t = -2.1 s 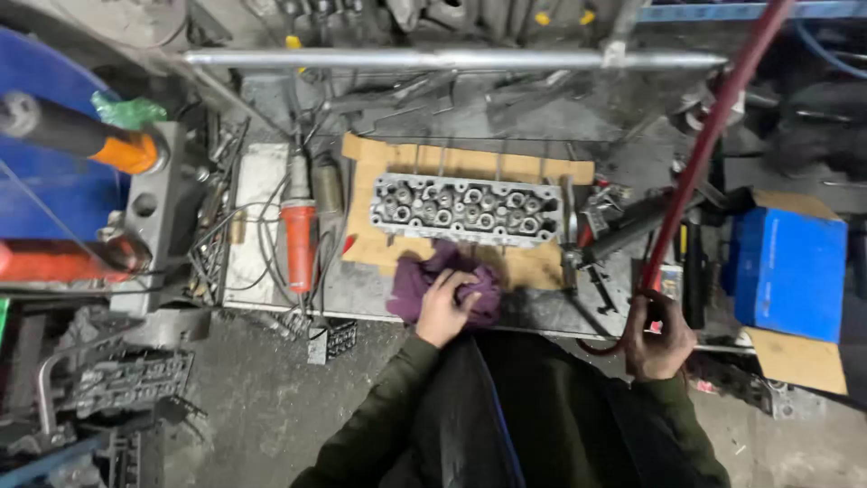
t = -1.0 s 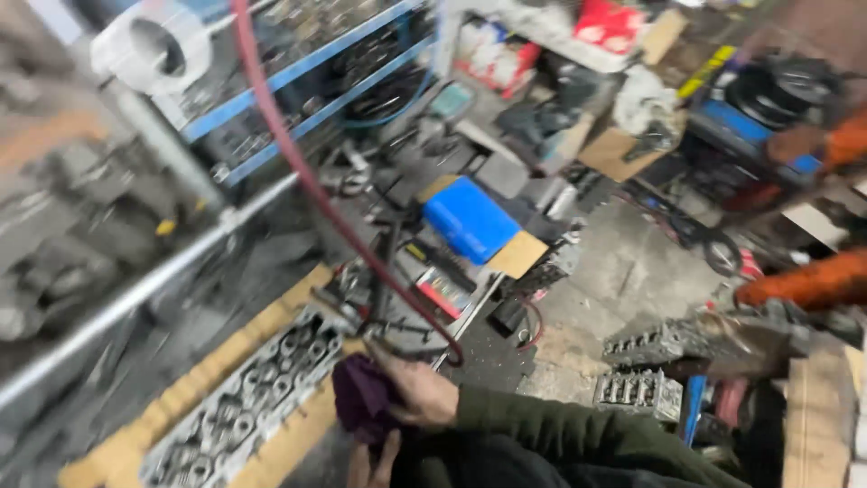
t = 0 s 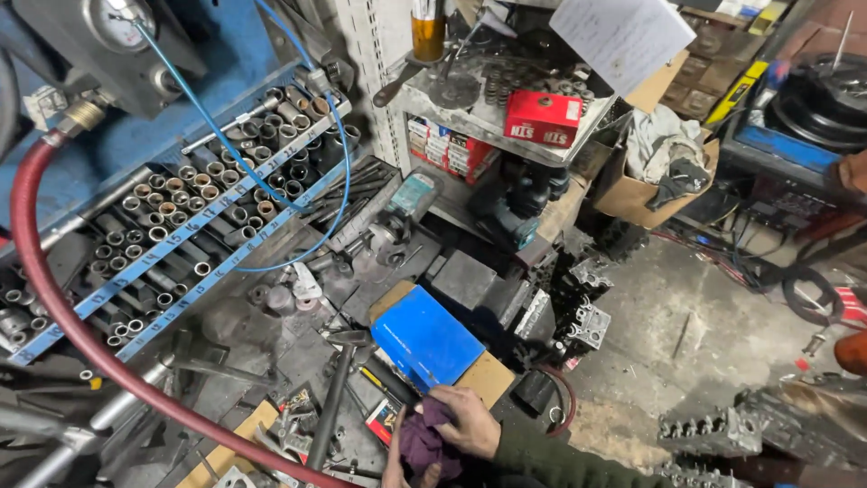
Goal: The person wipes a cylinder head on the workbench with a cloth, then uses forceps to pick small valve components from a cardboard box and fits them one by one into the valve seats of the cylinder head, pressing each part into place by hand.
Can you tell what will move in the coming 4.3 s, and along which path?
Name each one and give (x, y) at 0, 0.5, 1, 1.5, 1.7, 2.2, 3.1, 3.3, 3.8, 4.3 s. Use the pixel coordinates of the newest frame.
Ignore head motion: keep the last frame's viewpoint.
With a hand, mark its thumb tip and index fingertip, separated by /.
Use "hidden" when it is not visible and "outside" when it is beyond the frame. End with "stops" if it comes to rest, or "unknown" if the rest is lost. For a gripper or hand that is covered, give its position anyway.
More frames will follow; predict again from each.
purple cloth: (428, 442) (410, 478) outside outside outside outside outside stops
red air hose: (88, 346) (73, 379) (70, 373) (117, 406) (127, 416) (193, 414) (259, 405) stops
left hand: (433, 458)/(397, 410) (393, 477)/(381, 463) outside outside outside outside outside outside outside outside
right hand: (433, 422)/(426, 404) (388, 458)/(393, 447) outside outside outside (345, 471)/(348, 460) (359, 364)/(368, 350) (353, 371)/(360, 352) (329, 378)/(336, 363) (325, 413)/(338, 434)

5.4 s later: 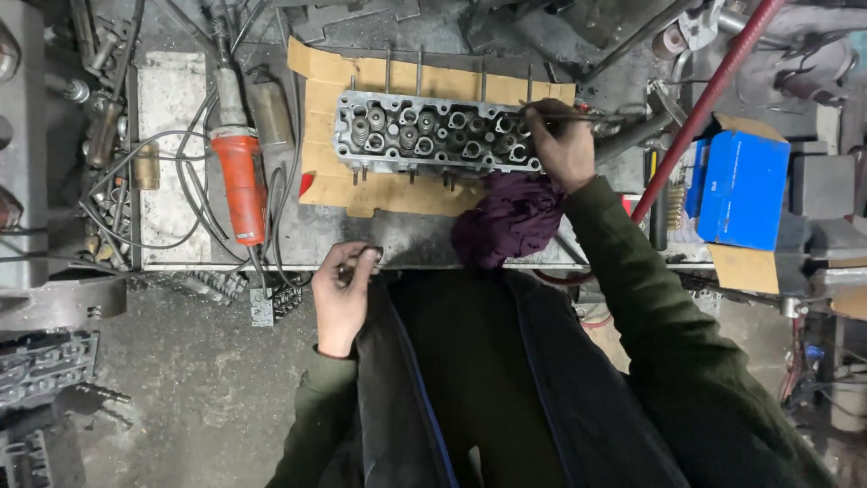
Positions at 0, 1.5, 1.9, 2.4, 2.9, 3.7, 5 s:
long steel forceps: (580, 117) (598, 95) (615, 131) (605, 137) (626, 135) (631, 143) (577, 191)
small round metal valve part: (375, 253) (354, 224) (386, 186) hidden hidden hidden (385, 187)
left hand: (372, 253)/(370, 247) (356, 229)/(348, 223) (394, 193)/(379, 181) (479, 128)/(493, 98) (486, 123)/(488, 100) (548, 140)/(550, 125) (493, 236)/(479, 210)
right hand: (534, 112)/(534, 106) (567, 90)/(568, 90) (581, 124)/(574, 126) (577, 134)/(569, 134) (638, 135)/(626, 139) (656, 144)/(636, 149) (606, 177)/(589, 195)

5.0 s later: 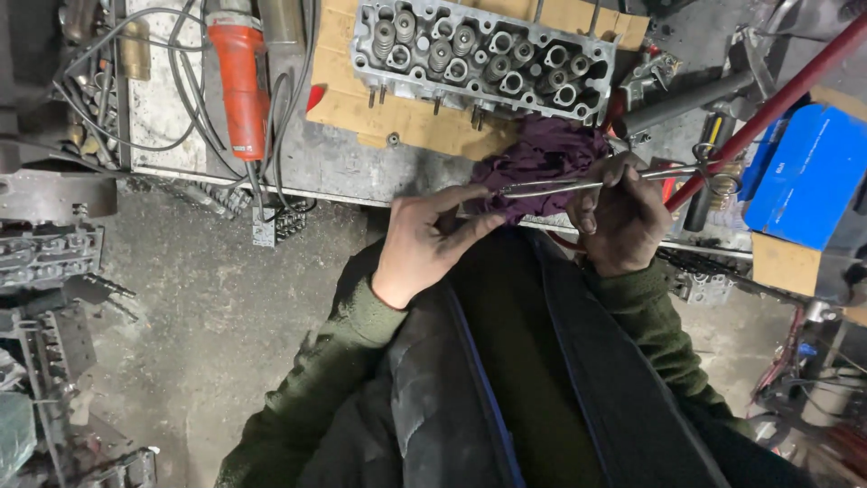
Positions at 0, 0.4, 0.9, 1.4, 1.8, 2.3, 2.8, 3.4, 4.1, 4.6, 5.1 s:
long steel forceps: (603, 182) (610, 188) (551, 175) (488, 155) stops
left hand: (500, 222)/(490, 190) (484, 213)/(483, 204) (382, 204)/(390, 179) (386, 211)/(409, 204) (456, 218)/(473, 169) (506, 179)/(532, 146) (507, 146)/(510, 137) (503, 138)/(502, 140) (469, 112)/(481, 66) (478, 102)/(493, 62) (504, 81)/(505, 65)
right hand: (639, 169)/(616, 187) (640, 180)/(615, 195) (541, 174)/(530, 172) (495, 205)/(491, 201) (471, 231)/(463, 199) (517, 192)/(521, 170) (525, 157)/(530, 138) (517, 149)/(525, 133) (496, 81)/(512, 75) (500, 93)/(511, 80) (632, 197)/(628, 201)

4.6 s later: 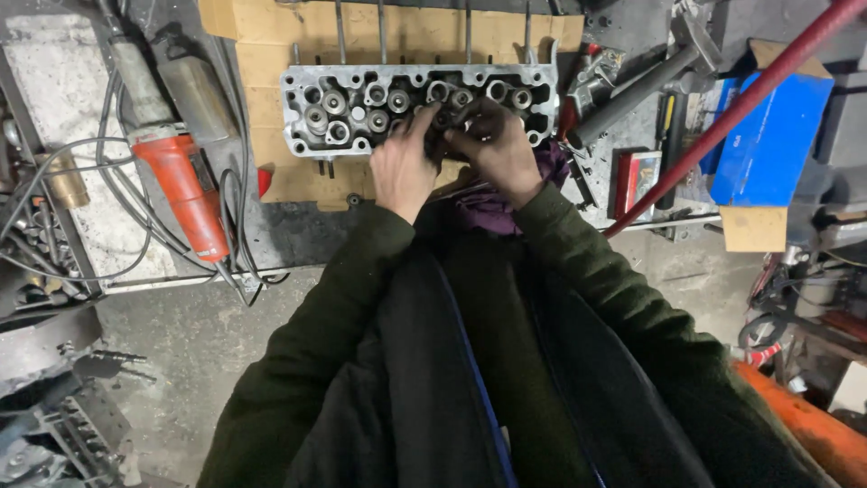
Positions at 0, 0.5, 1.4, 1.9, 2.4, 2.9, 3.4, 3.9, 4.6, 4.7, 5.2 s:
long steel forceps: (454, 188) (454, 188) (454, 188) (454, 188) (454, 188) (454, 188) (454, 188) (460, 178) outside outside (788, 183)
blue cardboard box: (768, 142) (768, 142) (804, 163) (751, 151) stops
left hand: (430, 146)/(434, 106) (450, 124)/(447, 107) (736, 181)/(748, 171) (690, 136)/(716, 120) (701, 120)/(699, 119) (680, 197)/(691, 198) (594, 223)/(584, 223) (410, 186)/(401, 180) (711, 246)/(698, 236) (728, 234)/(716, 225) (756, 206)/(731, 201)
right hand: (449, 137)/(457, 118) (603, 207)/(601, 209) outside (830, 181)/(838, 161) (715, 155)/(718, 150) (714, 134)/(721, 138) (816, 157)/(814, 162) (634, 266)/(623, 257) (850, 240)/(834, 241) outside (761, 183)/(759, 177)

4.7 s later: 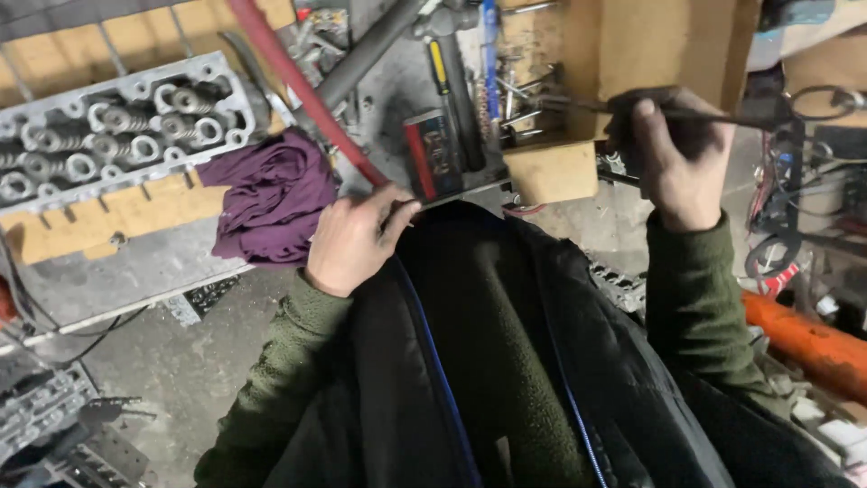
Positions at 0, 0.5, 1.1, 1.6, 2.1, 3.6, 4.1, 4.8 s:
long steel forceps: (698, 117) (571, 96) (566, 84) (621, 86) (638, 76) (639, 125) (587, 95) (592, 104)
left hand: (416, 209)/(408, 201) (490, 153)/(479, 153) (490, 147)/(476, 147) (509, 137)/(493, 125) (502, 114)/(497, 106) (506, 117)/(510, 95) (503, 134)/(497, 119) (506, 123)/(499, 115)
right hand: (636, 106)/(617, 117) (550, 108)/(553, 100) (548, 102)/(557, 97) (585, 105)/(576, 118) (599, 90)/(588, 107) (592, 120)/(584, 123) (550, 106)/(551, 95) (559, 117)/(557, 98)

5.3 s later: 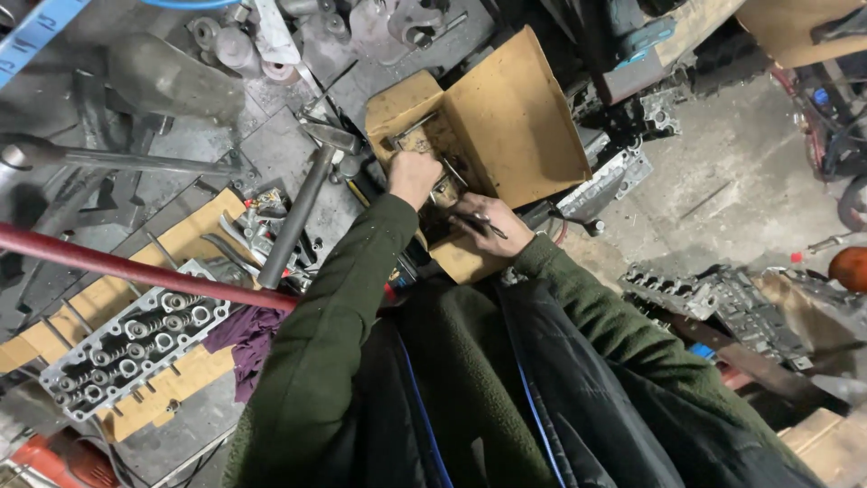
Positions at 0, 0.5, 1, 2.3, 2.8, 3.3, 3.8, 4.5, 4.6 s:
long steel forceps: (474, 221) (481, 215) (480, 211) (485, 201) (497, 197) (518, 200) (526, 188) (504, 222) (510, 220)
left hand: (425, 169)/(425, 176) (421, 170)/(419, 177) (420, 175)/(419, 178) (431, 179)/(428, 183) (423, 187)/(425, 188) (424, 193)/(423, 188) (440, 195)/(437, 217) (384, 242)/(390, 264) (378, 245)/(373, 270)
right hand: (458, 225)/(455, 216) (465, 221)/(456, 212) (466, 217)/(466, 209) (466, 209)/(465, 201) (478, 203)/(478, 197) (496, 206)/(507, 196) (520, 184)/(504, 187) (518, 209)/(505, 221) (527, 207)/(515, 218)

